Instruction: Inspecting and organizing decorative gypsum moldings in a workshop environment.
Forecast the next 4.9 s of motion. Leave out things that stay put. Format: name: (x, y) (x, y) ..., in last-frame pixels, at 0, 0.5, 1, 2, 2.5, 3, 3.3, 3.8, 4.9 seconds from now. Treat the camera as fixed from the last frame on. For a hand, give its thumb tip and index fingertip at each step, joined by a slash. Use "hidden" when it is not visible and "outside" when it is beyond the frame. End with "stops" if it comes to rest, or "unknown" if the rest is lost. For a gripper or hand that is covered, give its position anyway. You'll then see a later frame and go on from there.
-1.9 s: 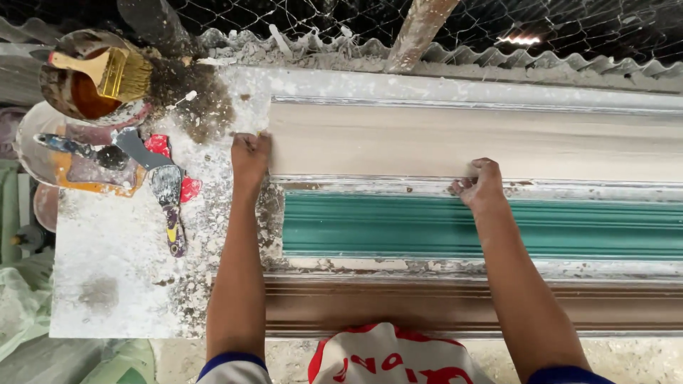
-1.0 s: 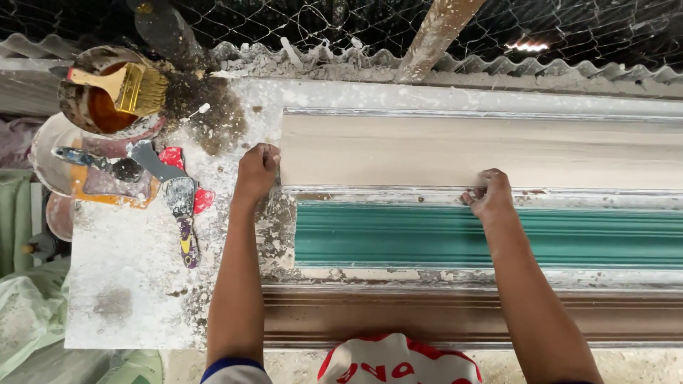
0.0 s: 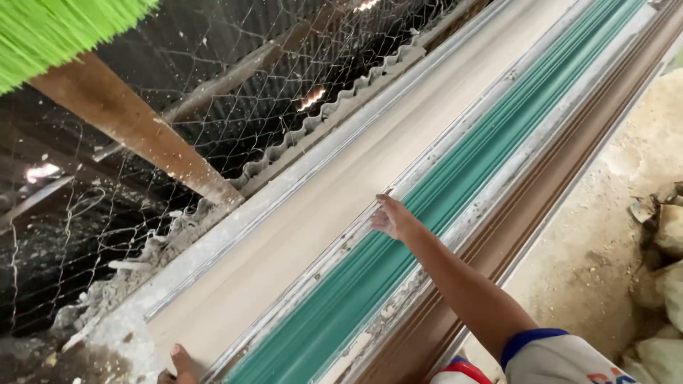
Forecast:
long gray floral casting mold: (390, 190) (390, 194) (403, 148) (457, 98) (464, 126) (468, 135) (449, 126) (398, 151) (372, 160)
cream floral gypsum molding: (374, 162) (374, 166) (385, 137) (446, 87) (453, 114) (462, 125) hidden hidden hidden
left hand: (185, 343)/(191, 371) (177, 349)/(183, 367) (309, 249)/(264, 242) (362, 176)/(361, 157) unknown
right hand: (379, 196)/(378, 201) (397, 163)/(389, 174) (381, 155)/(380, 162) (516, 19)/(498, 29) (529, 42)/(525, 56) (535, 54)/(529, 70) (515, 71)/(509, 38) (462, 61)/(454, 51) (404, 97)/(399, 79)

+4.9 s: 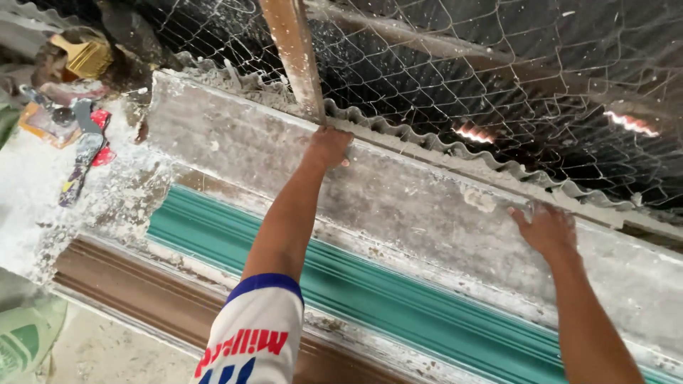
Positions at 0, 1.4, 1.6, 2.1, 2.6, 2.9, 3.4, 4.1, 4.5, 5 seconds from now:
long gray floral casting mold: (416, 213) (250, 152) (250, 147) (272, 149) (275, 142) (276, 145) stops
left hand: (346, 166)/(347, 142) (144, 139)/(143, 132) (144, 84)/(154, 77) (154, 152)/(153, 150) (146, 140)/(158, 146) (144, 134)/(156, 136) (144, 134)/(149, 138) (144, 144)/(142, 159) (153, 151)/(151, 161) (155, 152)/(152, 161)
right hand: (511, 212)/(534, 198) (187, 114)/(193, 109) (196, 117)/(201, 110) (201, 98)/(220, 94) (211, 102)/(233, 106) (218, 103)/(238, 103) (209, 101)/(232, 104) (204, 99)/(224, 100) (189, 95)/(209, 100) (187, 96)/(205, 100)

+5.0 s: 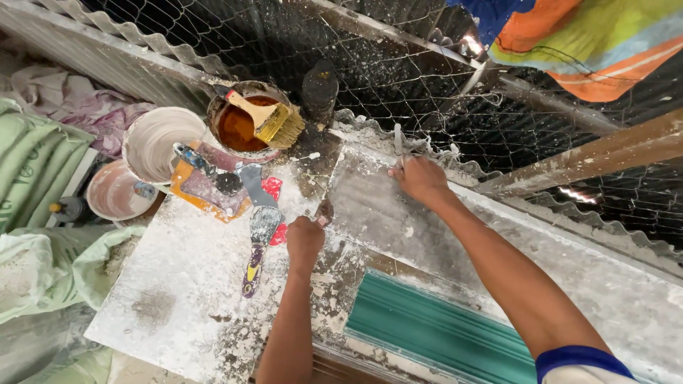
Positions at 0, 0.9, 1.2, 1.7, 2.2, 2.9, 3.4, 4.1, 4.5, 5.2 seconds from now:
long gray floral casting mold: (512, 245) (495, 236) (490, 232) (498, 239) (504, 247) (503, 246) (497, 244) (499, 237) (502, 238) (509, 247)
left hand: (319, 220)/(311, 229) (325, 219)/(329, 220) (328, 212)/(333, 214) (326, 214)/(328, 220) (320, 218)/(313, 229) (323, 217)/(319, 236) (324, 219)/(323, 232) (327, 210)/(333, 215) (327, 214)/(330, 218) (326, 220)/(328, 225)
right hand: (389, 173)/(399, 175) (357, 158)/(368, 149) (356, 158)/(372, 158) (357, 159)/(374, 159) (358, 160)/(374, 158) (360, 160)/(376, 158) (355, 159)/(373, 159) stops

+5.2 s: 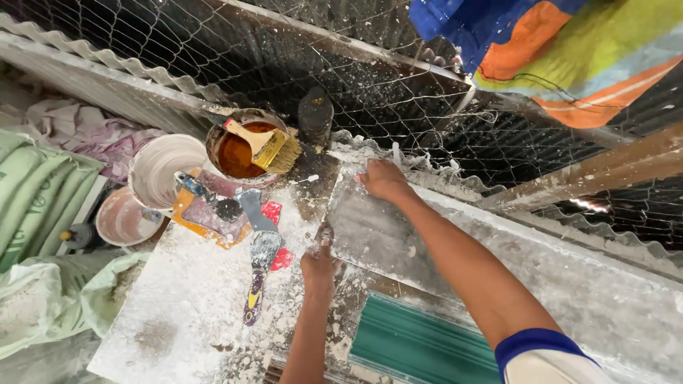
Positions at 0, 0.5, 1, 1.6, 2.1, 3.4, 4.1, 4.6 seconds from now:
long gray floral casting mold: (512, 265) (509, 260) (517, 263) (548, 288) (588, 313) (639, 315) (635, 316) (650, 311)
left hand: (326, 242)/(329, 246) (327, 242)/(325, 244) (337, 245)/(326, 238) (337, 248)/(326, 234) (332, 254)/(314, 245) (524, 302)/(527, 309) (519, 295)/(515, 303) (505, 278)/(502, 281)
right hand: (355, 176)/(372, 174) (358, 176)/(375, 178) (357, 174)/(373, 174) (571, 321)/(588, 320) (555, 332)/(548, 329) (551, 311)/(541, 303) (617, 341)/(585, 336) outside/(675, 344)

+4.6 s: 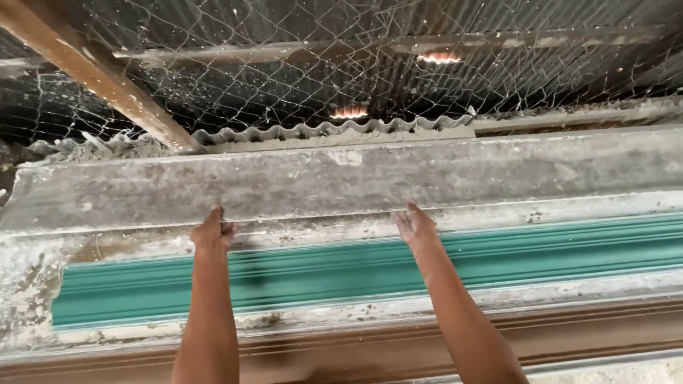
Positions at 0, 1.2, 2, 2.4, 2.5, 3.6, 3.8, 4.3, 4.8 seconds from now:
long gray floral casting mold: (357, 181) (353, 183) (356, 190) (386, 190) (389, 191) (390, 192) (389, 192) (396, 197) (378, 204)
left hand: (217, 206)/(219, 210) (214, 208)/(219, 213) (238, 209)/(238, 223) (355, 164)/(344, 152) (353, 165)/(343, 154) (360, 166)/(342, 162) (360, 165)/(342, 160) (357, 173)/(344, 164) (357, 183)/(347, 173)
right hand: (410, 203)/(407, 200) (406, 207)/(403, 206) (414, 219)/(409, 223) (413, 219)/(407, 229) (411, 219)/(406, 229) (409, 221)/(404, 234) (410, 220)/(405, 230) (451, 160)/(463, 140) (440, 174)/(451, 168)

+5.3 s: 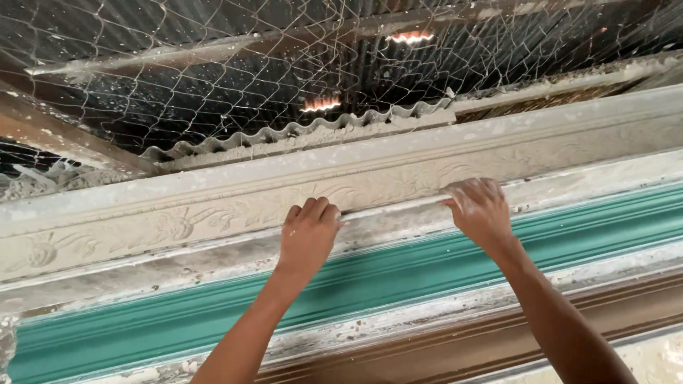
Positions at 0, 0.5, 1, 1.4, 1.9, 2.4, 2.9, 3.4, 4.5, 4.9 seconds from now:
long gray floral casting mold: (357, 228) (365, 249) (373, 269) (376, 270) (384, 270) (385, 269) (370, 273) (353, 278) stops
cream floral gypsum molding: (347, 186) (347, 186) (347, 186) (347, 186) (347, 186) (347, 186) (347, 186) (347, 186) (338, 187) (339, 166)
left hand: (341, 226)/(333, 220) (344, 281)/(344, 276) (348, 330)/(354, 325) (348, 336)/(355, 335) (354, 334)/(357, 330) (350, 328)/(370, 319) (358, 330)/(373, 318) (360, 331)/(372, 317) (251, 191)/(241, 169) (245, 193)/(235, 177)
right hand: (445, 199)/(449, 192) (465, 248)/(469, 243) (463, 300)/(469, 293) (449, 302)/(446, 293) (446, 300)/(421, 286) (449, 294)/(419, 283) (453, 296)/(422, 284) (445, 308)/(418, 281) (485, 156)/(489, 130) (495, 151)/(494, 131)

